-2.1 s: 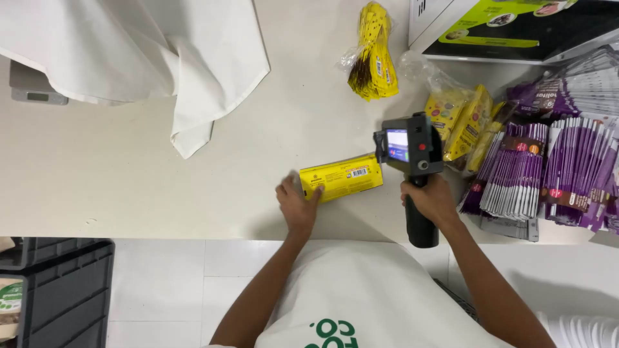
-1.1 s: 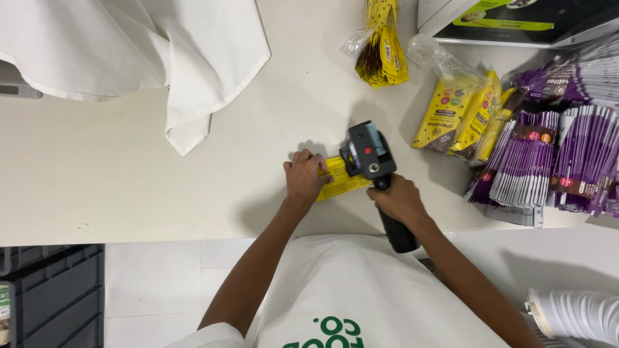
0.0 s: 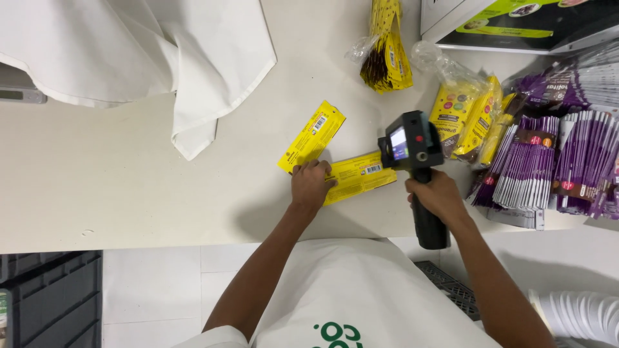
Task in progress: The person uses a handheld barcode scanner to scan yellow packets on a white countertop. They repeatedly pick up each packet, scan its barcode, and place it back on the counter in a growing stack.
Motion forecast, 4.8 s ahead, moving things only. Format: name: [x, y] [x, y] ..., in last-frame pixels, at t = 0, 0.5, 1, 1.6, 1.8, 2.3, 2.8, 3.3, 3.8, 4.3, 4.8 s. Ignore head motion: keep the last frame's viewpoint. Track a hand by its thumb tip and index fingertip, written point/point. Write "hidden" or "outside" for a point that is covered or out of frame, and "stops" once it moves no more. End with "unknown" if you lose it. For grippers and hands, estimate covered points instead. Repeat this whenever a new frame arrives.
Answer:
black handheld scanner: [418, 164] [428, 168] [404, 175] [405, 168] [420, 168] [383, 174] [404, 170] [404, 169] [382, 178] [415, 169] [401, 171]
flat yellow packet: [356, 177] [356, 181] [315, 141] [315, 141] [315, 141] hidden hidden hidden hidden hidden hidden
flat yellow packet: hidden hidden [356, 179] [356, 179] [347, 163] [310, 130] [310, 130] hidden hidden hidden hidden
flat yellow packet: hidden hidden hidden hidden [353, 181] [353, 181] [323, 141] [307, 134] hidden hidden hidden
flat yellow packet: hidden hidden hidden hidden hidden hidden hidden hidden [348, 187] [329, 147] [300, 130]
left hand: [333, 184]/[328, 174] [330, 183]/[327, 179] [328, 169]/[323, 160] [335, 182]/[329, 176] [321, 170]/[315, 168] [336, 182]/[330, 173] [302, 160]/[296, 149] [336, 179]/[333, 178] [339, 182]/[334, 172] [307, 161]/[298, 148] [338, 183]/[333, 177]
right hand: [405, 186]/[412, 190] [408, 190]/[418, 201] [393, 198]/[401, 202] [392, 192]/[401, 195] [407, 188]/[412, 198] [374, 196]/[383, 197] [390, 191]/[400, 201] [393, 189]/[404, 194] [374, 198]/[383, 202] [402, 189]/[409, 198] [392, 193]/[400, 196]

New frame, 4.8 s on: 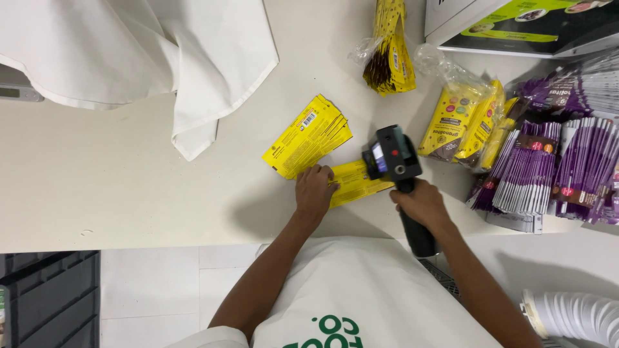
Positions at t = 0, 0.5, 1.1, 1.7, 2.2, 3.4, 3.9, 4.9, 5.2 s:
black handheld scanner: [400, 176] [388, 182] [407, 177] [418, 176] [394, 182] [424, 176] [423, 177] [390, 188] [398, 182]
flat yellow packet: hidden [349, 188] [319, 142] [307, 135] hidden hidden hidden hidden hidden
flat yellow packet: hidden hidden [354, 183] [348, 167] [307, 137] [307, 137] [307, 137] hidden hidden
left hand: [338, 186]/[332, 179] [337, 180]/[329, 173] [311, 167]/[304, 154] [321, 171]/[320, 166] [340, 187]/[334, 177] stops
right hand: [391, 197]/[399, 200] [379, 204]/[388, 210] [394, 197]/[403, 207] [405, 195]/[412, 205] [384, 203]/[394, 207] [412, 197]/[419, 205] [410, 198]/[418, 206] [382, 210]/[391, 213] [388, 205]/[397, 205]

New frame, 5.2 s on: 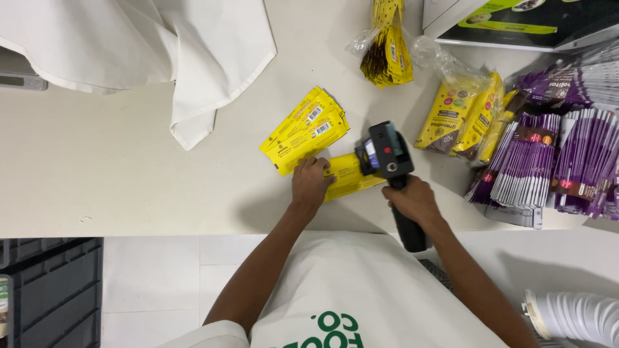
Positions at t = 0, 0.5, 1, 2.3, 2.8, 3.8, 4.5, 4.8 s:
black handheld scanner: [393, 172] [426, 169] [379, 175] [390, 172] [406, 169] [425, 165] [426, 167] [415, 168]
flat yellow packet: [350, 175] [354, 169] [310, 136] hidden hidden hidden hidden hidden
flat yellow packet: hidden hidden hidden [349, 176] [320, 140] [313, 138] [313, 138] hidden
flat yellow packet: hidden hidden hidden hidden [354, 172] [354, 172] [357, 172] [319, 136]
left hand: [334, 179]/[329, 170] [328, 173]/[324, 173] [334, 180]/[329, 172] [334, 178]/[329, 170] [306, 157]/[300, 145] [334, 177]/[329, 166] [334, 175]/[331, 172] [303, 150]/[297, 140]
right hand: [382, 194]/[392, 195] [407, 188]/[418, 201] [369, 198]/[379, 201] [380, 194]/[389, 197] [392, 191]/[399, 201] [406, 179]/[419, 193] [408, 182]/[419, 196] [400, 186]/[410, 198]

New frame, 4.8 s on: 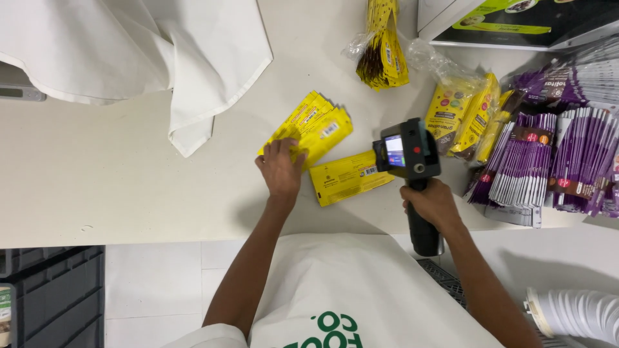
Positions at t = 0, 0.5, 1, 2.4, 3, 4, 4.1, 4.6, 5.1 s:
black handheld scanner: [413, 172] [389, 176] [418, 168] [395, 174] [408, 169] [421, 171] stops
left hand: [301, 155]/[295, 145] [335, 185]/[329, 177] [331, 179]/[331, 177] [329, 163]/[326, 154] [335, 182]/[331, 171] [335, 186]/[331, 175] [335, 186]/[332, 176] [331, 194]/[332, 188] [329, 196]/[334, 186]
right hand: [398, 190]/[408, 202] [380, 197]/[391, 201] [404, 186]/[414, 197] [384, 195]/[394, 201] [396, 192]/[406, 195] [405, 188]/[416, 198] stops

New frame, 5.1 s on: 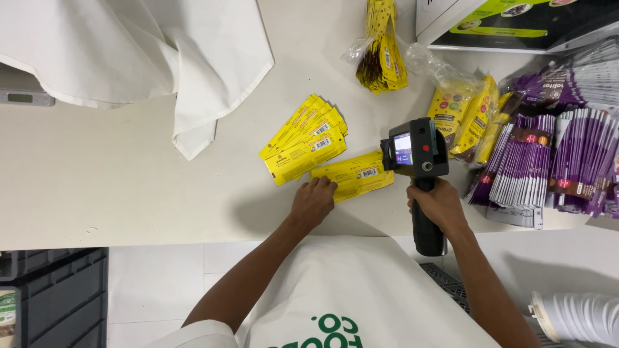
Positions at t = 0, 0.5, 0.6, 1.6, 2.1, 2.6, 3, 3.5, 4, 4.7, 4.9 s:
black handheld scanner: [421, 172] [421, 173] [421, 173] [374, 181] [425, 171] [392, 178] [393, 175] [389, 176] [412, 171] [378, 181] [396, 175]
flat yellow packet: hidden hidden hidden [343, 186] [353, 177] [313, 150] [313, 150] hidden hidden hidden hidden
left hand: [330, 197]/[335, 187] [330, 187]/[324, 177] [332, 187]/[324, 178] [330, 184]/[325, 177] [324, 184]/[323, 178] [323, 173]/[320, 164] [334, 181]/[330, 174] [333, 179]/[328, 171] [334, 184]/[329, 180] stops
right hand: [406, 189]/[416, 201] [404, 190]/[416, 201] [406, 190]/[417, 201] [367, 202]/[376, 203] [408, 190]/[417, 195] [378, 199]/[389, 204] [382, 194]/[391, 198] [382, 196]/[389, 202] [402, 191]/[411, 196] [371, 201]/[380, 204] [388, 194]/[396, 197]

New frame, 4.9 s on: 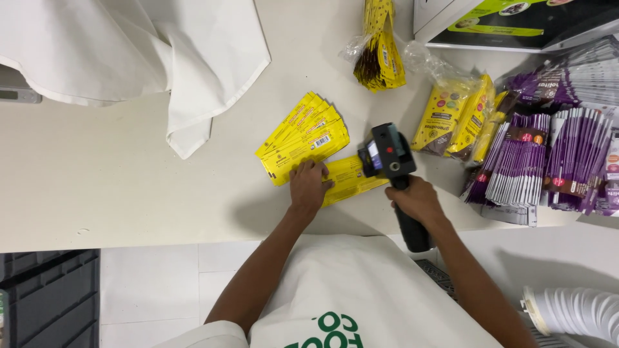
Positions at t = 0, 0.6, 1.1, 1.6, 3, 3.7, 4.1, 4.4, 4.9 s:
black handheld scanner: [395, 174] [381, 178] [417, 167] [421, 168] [382, 177] [409, 172] [381, 177] [417, 170] [422, 169]
flat yellow packet: hidden [350, 180] [350, 180] [353, 175] [310, 146] hidden hidden hidden hidden
flat yellow packet: hidden hidden hidden hidden [346, 182] [317, 143] [313, 147] stops
left hand: [331, 183]/[326, 176] [336, 182]/[331, 169] [335, 182]/[331, 171] [333, 179]/[331, 175] [332, 185]/[327, 178] [305, 159]/[297, 153] [334, 182]/[329, 175] stops
right hand: [387, 194]/[395, 197] [372, 198]/[381, 202] [404, 187]/[413, 193] [403, 186]/[415, 198] [376, 196]/[384, 200] [396, 192]/[404, 200] [374, 196]/[382, 200] [406, 190]/[413, 194] [404, 185]/[417, 197]

